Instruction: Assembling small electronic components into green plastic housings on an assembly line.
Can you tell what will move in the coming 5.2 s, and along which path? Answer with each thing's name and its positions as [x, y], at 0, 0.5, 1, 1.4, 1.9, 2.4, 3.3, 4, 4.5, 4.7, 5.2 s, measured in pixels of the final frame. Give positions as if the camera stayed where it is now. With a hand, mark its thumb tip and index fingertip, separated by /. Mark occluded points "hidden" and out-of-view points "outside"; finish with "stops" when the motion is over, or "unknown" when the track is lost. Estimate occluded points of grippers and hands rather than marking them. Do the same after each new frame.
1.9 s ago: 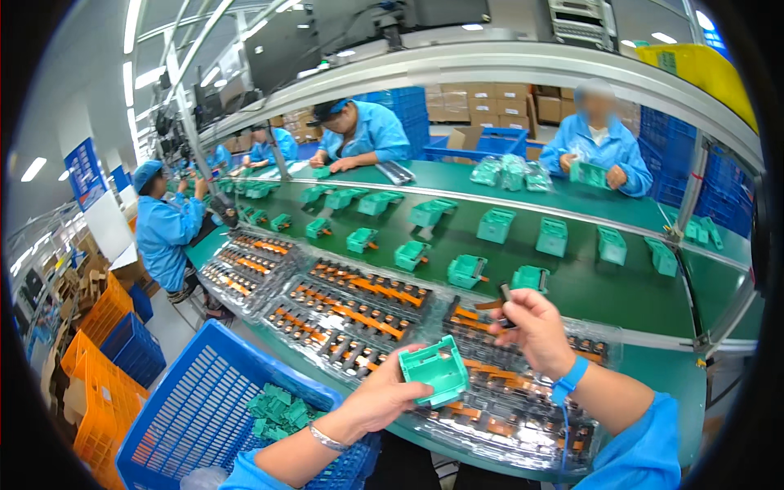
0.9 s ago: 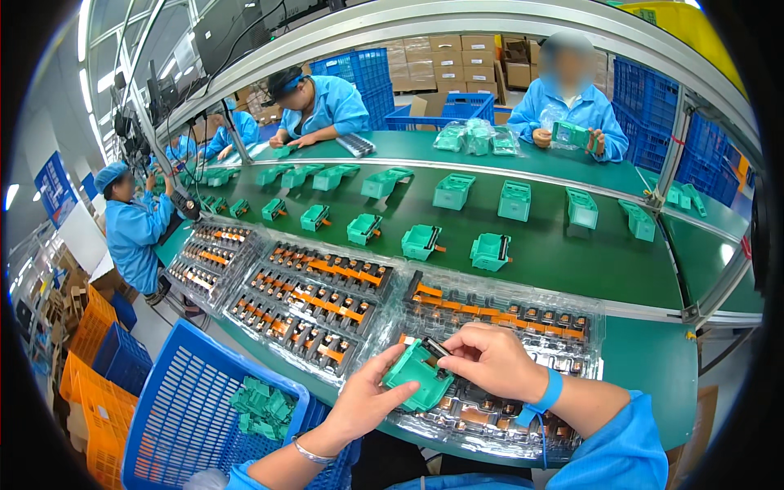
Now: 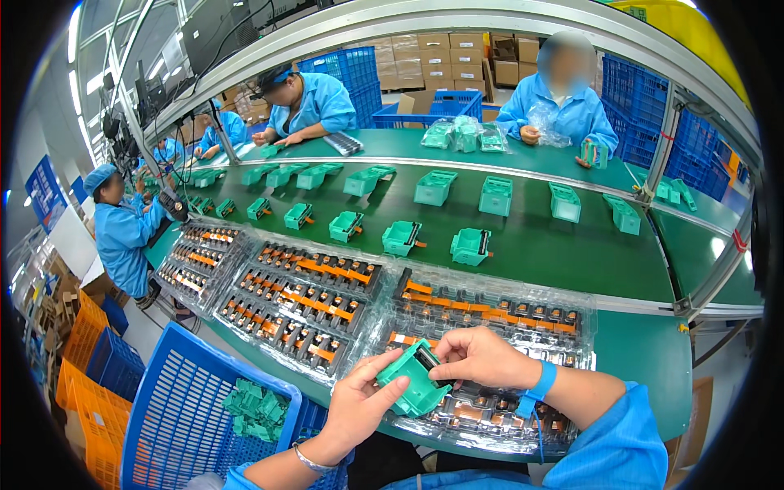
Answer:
green plastic housing: [412, 380] [510, 231] [525, 253] [470, 246] stops
black component with orange ribbon cable: [428, 360] [532, 230] [541, 252] hidden hidden hidden hidden [506, 248] stops
green plastic housing: hidden hidden hidden hidden hidden [252, 424] [245, 392] [397, 357] [403, 363] [403, 367] [412, 368]
black component with orange ribbon cable: hidden hidden hidden hidden hidden [408, 277] [447, 283] [438, 335] [428, 342] [428, 347] [434, 352]
left hand: [406, 382]/[401, 353] [345, 361]/[340, 340] [220, 406]/[215, 399] [243, 467]/[245, 469] [266, 459]/[255, 459] [253, 427]/[244, 425] [212, 384]/[238, 379] [406, 389]/[376, 340] [410, 394]/[382, 343] [411, 399]/[385, 347] [418, 401]/[393, 347]
right hand: [433, 375]/[435, 367] [527, 241]/[535, 240] [536, 251]/[542, 255] [462, 306]/[459, 285] [421, 296]/[414, 273] [420, 279]/[423, 269] [456, 284]/[454, 280] [447, 350]/[450, 339] [437, 354]/[441, 346] [436, 357]/[436, 347] [437, 365]/[441, 355]

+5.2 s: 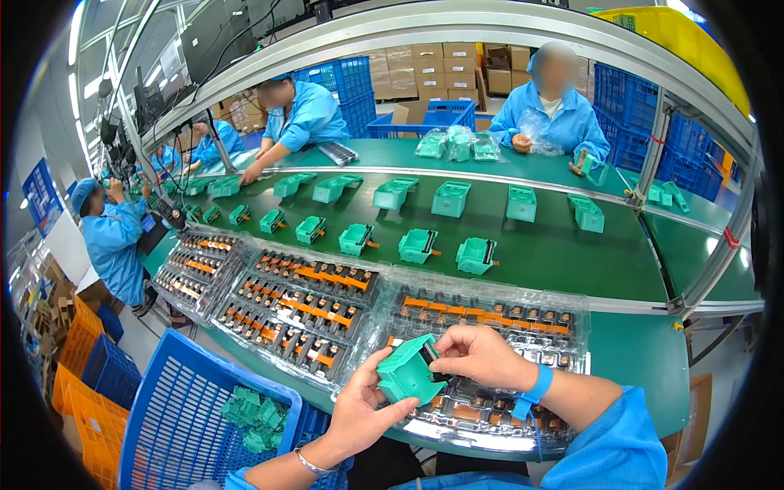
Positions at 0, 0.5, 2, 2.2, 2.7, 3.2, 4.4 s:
green plastic housing: [409, 371] [407, 381] [522, 252] [516, 258] stops
black component with orange ribbon cable: [430, 355] [430, 367] [538, 245] [532, 253] stops
clear plastic tray: [483, 371] [483, 371] [483, 371] [483, 371] [483, 371] [497, 359] [688, 442]
left hand: [416, 403]/[390, 351] [411, 415]/[387, 362] [424, 435]/[429, 406] [421, 443]/[430, 416] [423, 434]/[428, 415] [434, 436]/[438, 424] [499, 412]/[517, 398]
right hand: [434, 368]/[437, 358] [433, 373]/[412, 337] [533, 244]/[540, 241] [528, 252]/[535, 251] [579, 274]/[585, 261] [595, 391]/[592, 372] unknown

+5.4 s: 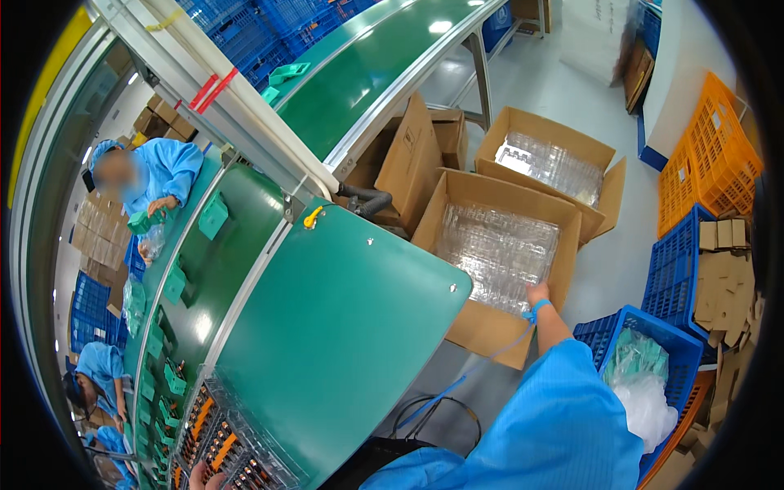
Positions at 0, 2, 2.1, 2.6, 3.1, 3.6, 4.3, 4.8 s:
clear plastic tray: [496, 255] [467, 249] [467, 249] hidden hidden hidden hidden hidden
right hand: [525, 283]/[540, 283] [492, 305]/[505, 281] [475, 300]/[487, 280] [440, 338]/[444, 319] [396, 479]/[388, 475] outside [220, 474]/[220, 468] [222, 459]/[223, 460]

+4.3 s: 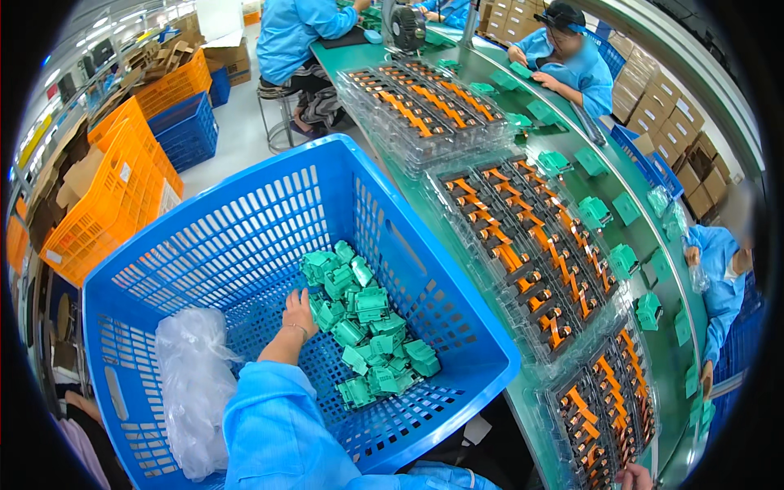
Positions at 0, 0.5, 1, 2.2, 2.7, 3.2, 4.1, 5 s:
green plastic housing: [314, 306] [284, 290] [526, 376] [620, 390] [616, 397] [615, 404] [673, 361] [663, 321]
black component with orange ribbon cable: hidden hidden hidden [664, 425] [643, 406] [627, 408] [679, 373] [671, 330]
left hand: [313, 327]/[302, 291] [292, 304]/[277, 271] [546, 337]/[577, 353] [619, 403]/[621, 385] [613, 417]/[618, 386] [612, 425]/[616, 406] [613, 423]/[628, 395] [613, 389]/[626, 373]
right hand: [628, 472]/[628, 464] [631, 471]/[629, 470] [629, 485]/[633, 479] [658, 431]/[659, 423] [641, 419]/[648, 407] [625, 418]/[632, 406] [676, 371]/[679, 373] [678, 369]/[677, 366]

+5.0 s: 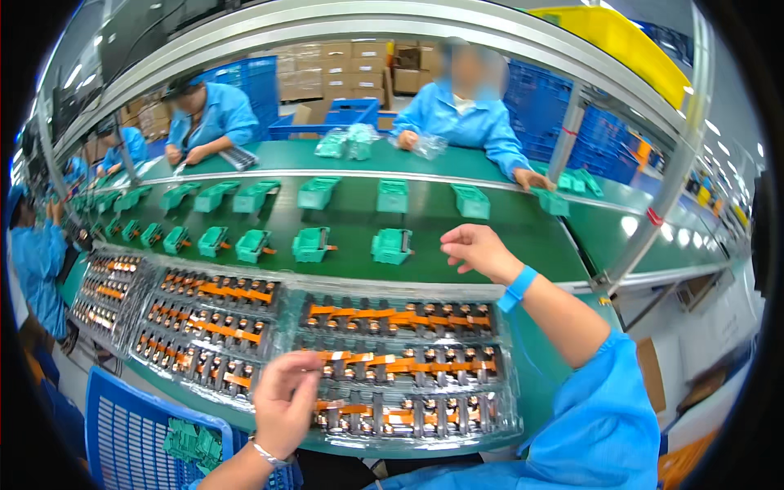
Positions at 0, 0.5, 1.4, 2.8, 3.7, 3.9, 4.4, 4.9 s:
green plastic housing: hidden hidden [218, 467] [339, 368] [337, 373] [340, 376] [348, 384] [353, 383]
black component with orange ribbon cable: hidden hidden [452, 361] [369, 369] [385, 356] [378, 358] [373, 369] [379, 367]
left hand: [320, 377]/[313, 358] [156, 410]/[146, 398] [230, 475]/[210, 472] [344, 410]/[347, 389] [331, 402]/[318, 386] [336, 406]/[323, 389] [342, 414]/[330, 394] [348, 418]/[335, 392]
right hand: [451, 247]/[450, 244] [507, 319]/[488, 317] [473, 343]/[471, 334] [372, 371]/[360, 377] [392, 371]/[390, 355] [387, 373]/[386, 357] [379, 381]/[377, 366] [380, 382]/[380, 369]

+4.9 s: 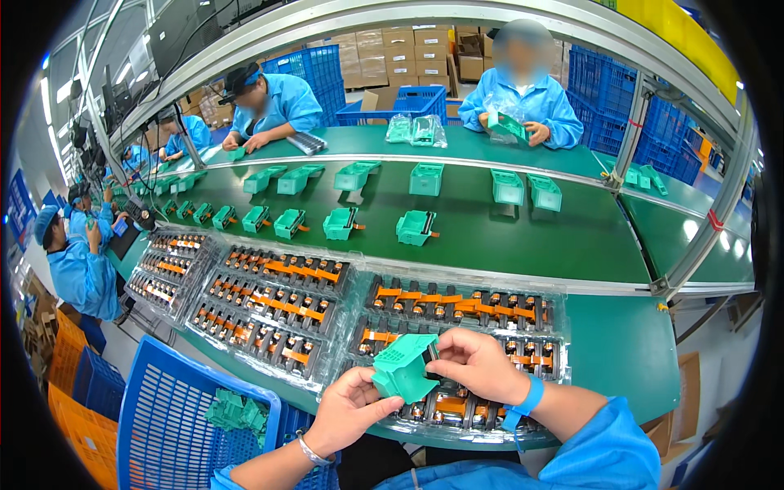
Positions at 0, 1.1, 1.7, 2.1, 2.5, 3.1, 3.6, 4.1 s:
green plastic housing: [404, 367] [478, 245] [442, 251] stops
black component with orange ribbon cable: [431, 353] [496, 238] [459, 248] stops
green plastic housing: hidden hidden [290, 448] [242, 458] [205, 420] [388, 396] [417, 389] [411, 389]
black component with orange ribbon cable: hidden hidden hidden hidden hidden [532, 405] [469, 363] [436, 369]
left hand: [394, 401]/[385, 375] [296, 473]/[289, 475] [300, 450]/[290, 454] [239, 465]/[230, 456] [196, 422]/[193, 397] [378, 386]/[383, 365] [410, 412]/[400, 366] [409, 411]/[400, 368]
right hand: [431, 367]/[433, 355] [503, 231]/[507, 234] [552, 265]/[548, 261] [579, 303]/[576, 298] [559, 357]/[557, 347] [541, 412]/[531, 407] [480, 378]/[483, 368] [445, 383]/[453, 375]

